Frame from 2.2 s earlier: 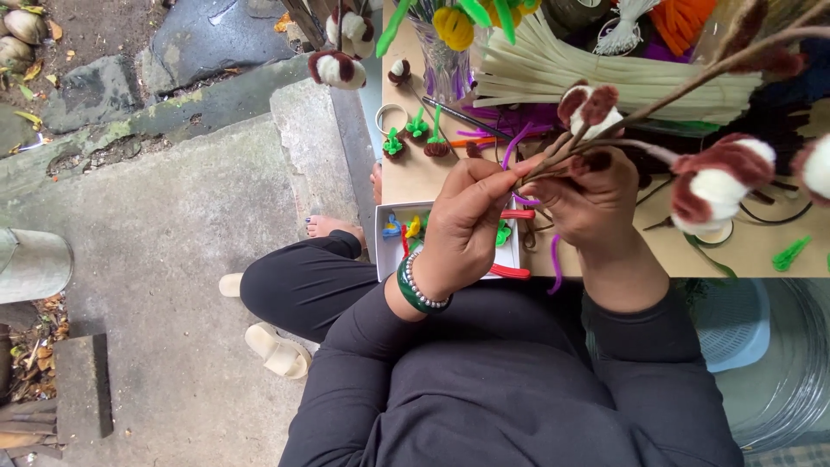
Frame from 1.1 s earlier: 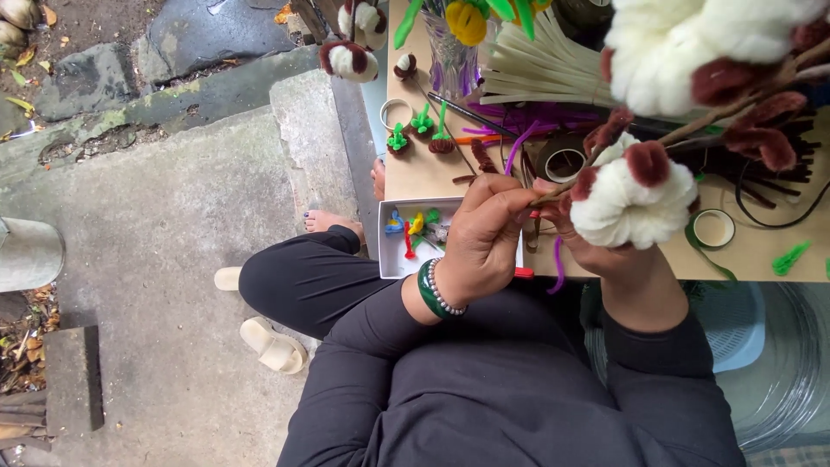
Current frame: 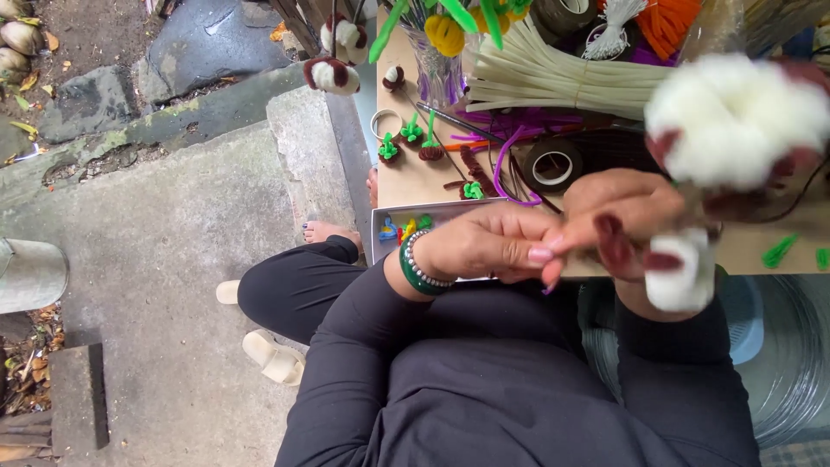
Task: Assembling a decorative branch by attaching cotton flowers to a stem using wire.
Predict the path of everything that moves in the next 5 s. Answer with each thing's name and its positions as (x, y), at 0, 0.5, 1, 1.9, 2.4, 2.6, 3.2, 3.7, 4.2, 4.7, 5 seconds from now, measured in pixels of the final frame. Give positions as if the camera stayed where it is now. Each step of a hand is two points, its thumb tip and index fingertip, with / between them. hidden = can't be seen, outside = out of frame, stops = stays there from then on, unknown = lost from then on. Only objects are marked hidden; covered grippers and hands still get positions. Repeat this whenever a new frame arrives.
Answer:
cotton flower branch: (694, 208) (681, 135) (691, 137) (650, 121) (632, 125) (625, 107) (597, 87) (574, 91) (645, 108) (747, 232) (773, 268)
brown floral tape strip: hidden hidden hidden hidden hidden hidden hidden hidden (586, 196) (644, 249) (652, 260)
left hand: (546, 251)/(550, 271) (539, 192)/(553, 174) (553, 226)/(565, 219) (541, 220)/(554, 226) (555, 182)/(563, 168) (534, 202)/(548, 158) (529, 197)/(545, 189) (514, 190)/(537, 189) (512, 218)/(526, 212) (398, 148)/(395, 167) (439, 155)/(466, 122)
right hand: (581, 249)/(569, 238) (582, 188)/(623, 132) (574, 219)/(589, 190) (566, 220)/(587, 166) (561, 224)/(575, 172) (548, 214)/(551, 191) (537, 197)/(544, 174) (530, 204)/(547, 192) (614, 160)/(616, 153) (777, 222)/(780, 207) (779, 271)/(799, 238)

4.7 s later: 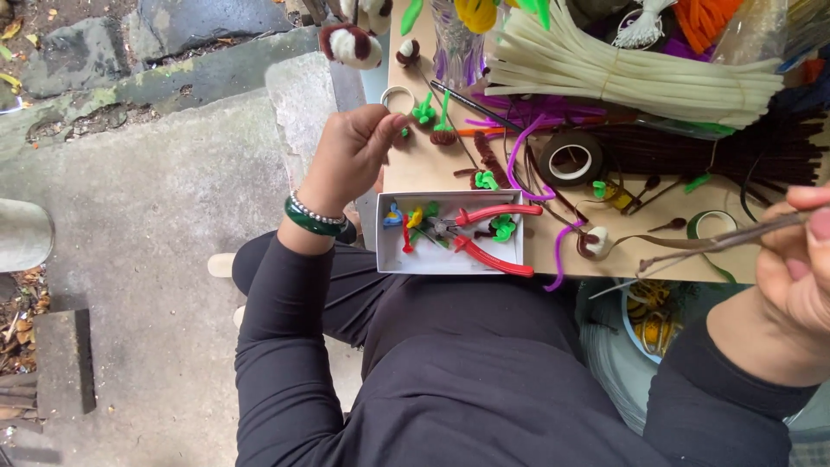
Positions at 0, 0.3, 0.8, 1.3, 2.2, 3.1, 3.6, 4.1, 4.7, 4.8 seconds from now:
cotton flower branch: (765, 230) (784, 267) (799, 239) (804, 213) (778, 215) (763, 173) (748, 169) (731, 158) (703, 99) (701, 96)
single cotton flower on stem: hidden hidden hidden hidden (490, 93) (483, 108) (463, 270) (535, 135) (558, 120) (558, 119)
brown floral tape strip: (655, 241) (659, 253) (645, 246) (644, 246) (626, 236) (634, 237) (633, 239) hidden hidden hidden
left hand: (408, 123)/(402, 144) (449, 133)/(481, 98) (485, 70)/(523, 38) (525, 104)/(519, 93) (432, 99)/(437, 100) (471, 137)/(461, 141) (429, 196)/(432, 192) (538, 197)/(552, 184) (558, 173)/(568, 154) (556, 171)/(568, 151)
right hand: (798, 221)/(805, 205) (789, 270)/(815, 237) (786, 246)/(783, 233) (749, 240)/(743, 231) (727, 236)/(734, 223) (685, 224)/(697, 219) (670, 221)/(678, 213) (635, 225)/(641, 213) (578, 169)/(608, 168) (574, 166)/(606, 162)

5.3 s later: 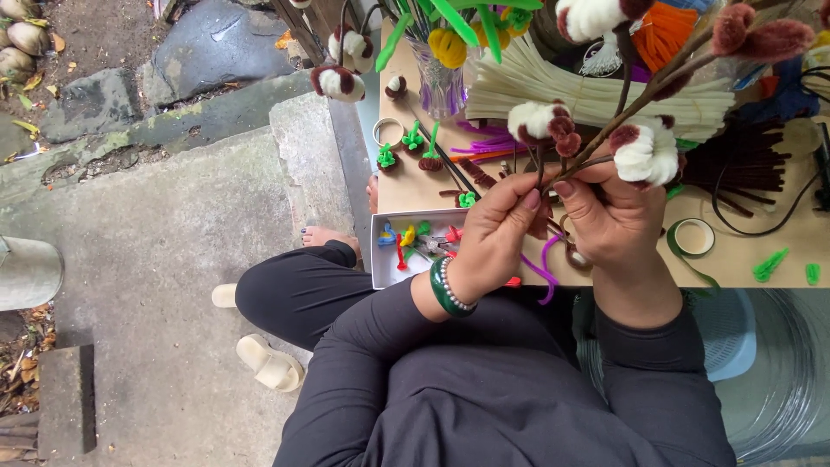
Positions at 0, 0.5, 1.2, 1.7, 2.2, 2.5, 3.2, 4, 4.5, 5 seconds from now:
cotton flower branch: (635, 106) (652, 116) (689, 176) (701, 172) (677, 138) (652, 98) (633, 98) (605, 99) (609, 110) (597, 106)
single cotton flower on stem: (534, 123) (535, 120) (580, 148) (623, 167) hidden hidden hidden hidden hidden hidden
left hand: (536, 191)/(556, 173) (535, 197)/(547, 166) (534, 210)/(548, 195) (559, 247)/(575, 240) (552, 249)/(578, 243) (540, 213)/(548, 185) (526, 209)/(537, 196) (514, 212)/(527, 194) (512, 209)/(531, 206) (511, 210)/(529, 210)
right hand: (560, 189)/(570, 178) (551, 181)/(569, 179) (570, 195)/(562, 167) (683, 199)/(589, 190) (636, 196)/(595, 209) (546, 199)/(574, 188) (542, 199)/(561, 191) (527, 190)/(536, 189) (523, 203)/(539, 185) (524, 207)/(541, 194)

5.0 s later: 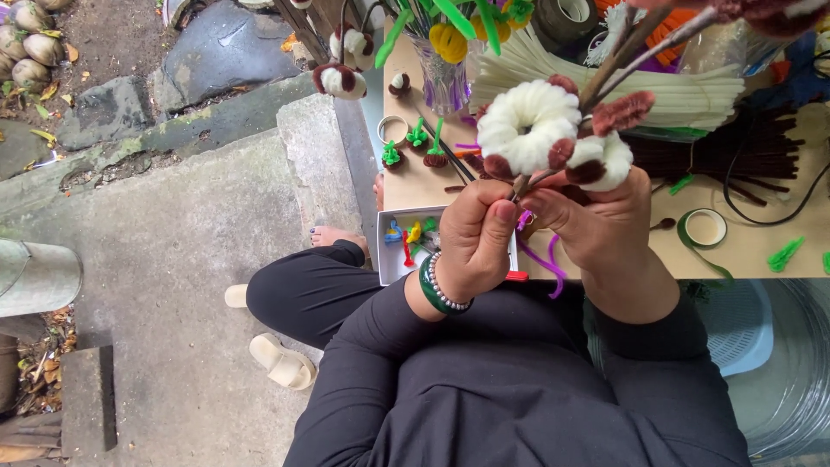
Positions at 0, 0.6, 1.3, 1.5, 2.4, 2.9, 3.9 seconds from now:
cotton flower branch: (590, 97) (583, 79) (647, 139) (696, 200) (683, 127) (650, 108) (639, 119)
left hand: (506, 205)/(524, 205) (497, 197)/(514, 201) (521, 231)/(533, 244) (539, 254)/(548, 276) (555, 209)/(551, 151) (521, 174)/(557, 144) (528, 173)/(556, 147)
right hand: (521, 202)/(537, 188) (515, 195)/(533, 182) (580, 222)/(587, 147) (630, 172)/(625, 145) (654, 168)/(584, 178) (551, 185)/(572, 179) (547, 175)/(562, 187)

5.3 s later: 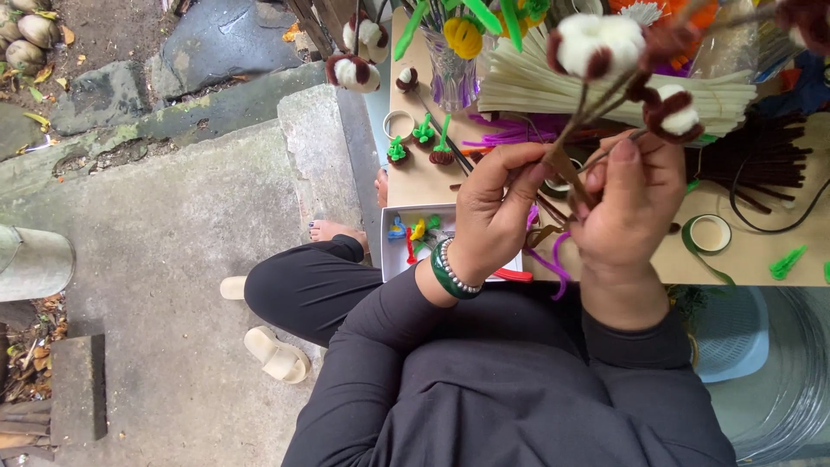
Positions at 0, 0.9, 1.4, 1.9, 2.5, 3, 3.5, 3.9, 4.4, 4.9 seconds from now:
cotton flower branch: (603, 104) (686, 86) (683, 90) (724, 186) (724, 169) (740, 152) (738, 167) outside outside outside
brown pipe-cleaner bud: (673, 228) (673, 228) (673, 228) (673, 228) (673, 228) (673, 228) (673, 228) (673, 228) (673, 228) (660, 197)
brown floral tape strip: hidden hidden hidden hidden hidden hidden hidden (682, 258) (644, 275) (640, 267)
left hand: (544, 173)/(548, 152) (533, 168)/(547, 149) (535, 181)/(550, 167) (586, 235)/(601, 226) (569, 222)/(587, 209) (570, 223)/(581, 197) (595, 227)/(618, 227) (678, 196)/(688, 192) (643, 198)/(644, 188) (640, 208)/(638, 201)
right hand: (628, 145)/(616, 154) (586, 138)/(582, 126) (550, 175)/(565, 167) (607, 231)/(610, 215) (587, 233)/(604, 177) (576, 203)/(599, 202) (615, 225)/(618, 203) (816, 305)/(814, 301) (691, 320)/(701, 314) (683, 287)/(681, 287)

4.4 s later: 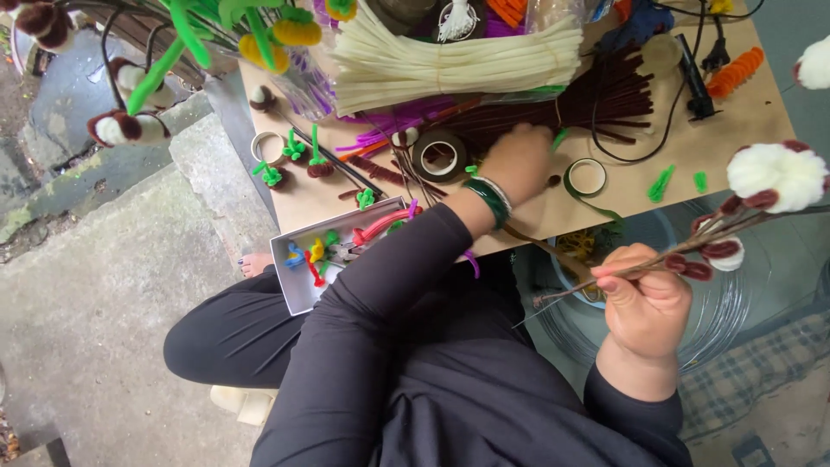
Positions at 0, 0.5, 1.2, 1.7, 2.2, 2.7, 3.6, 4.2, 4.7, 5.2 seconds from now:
cotton flower branch: (707, 236) (719, 193) (588, 107) (463, 95) (385, 134) (382, 139) (378, 144) (411, 144) (422, 143) (437, 135)
brown pipe-cleaner bud: (554, 180) (533, 164) (493, 132) (395, 178) (396, 217) (386, 227) (364, 205) (395, 196) (407, 198) (413, 200)
brown floral tape strip: (545, 246) (544, 237) hidden hidden hidden hidden hidden (429, 267) (429, 266) (424, 261)
left hand: (542, 163)/(541, 152) (543, 173)/(541, 165) (497, 153)/(493, 118) (415, 192)/(415, 175) (399, 236)/(400, 225) (392, 241)/(393, 229) (400, 252)/(396, 242) (394, 255)/(390, 231) (403, 258)/(404, 244) (406, 257)/(406, 241)
right hand: (595, 279)/(601, 272) (585, 246)/(585, 245) (501, 190)/(518, 197) (423, 202)/(431, 205) (396, 248)/(402, 237) (399, 250)/(398, 252) (382, 248)/(385, 220) (419, 223)/(417, 214) (419, 228)/(426, 214) (423, 232)/(432, 219)

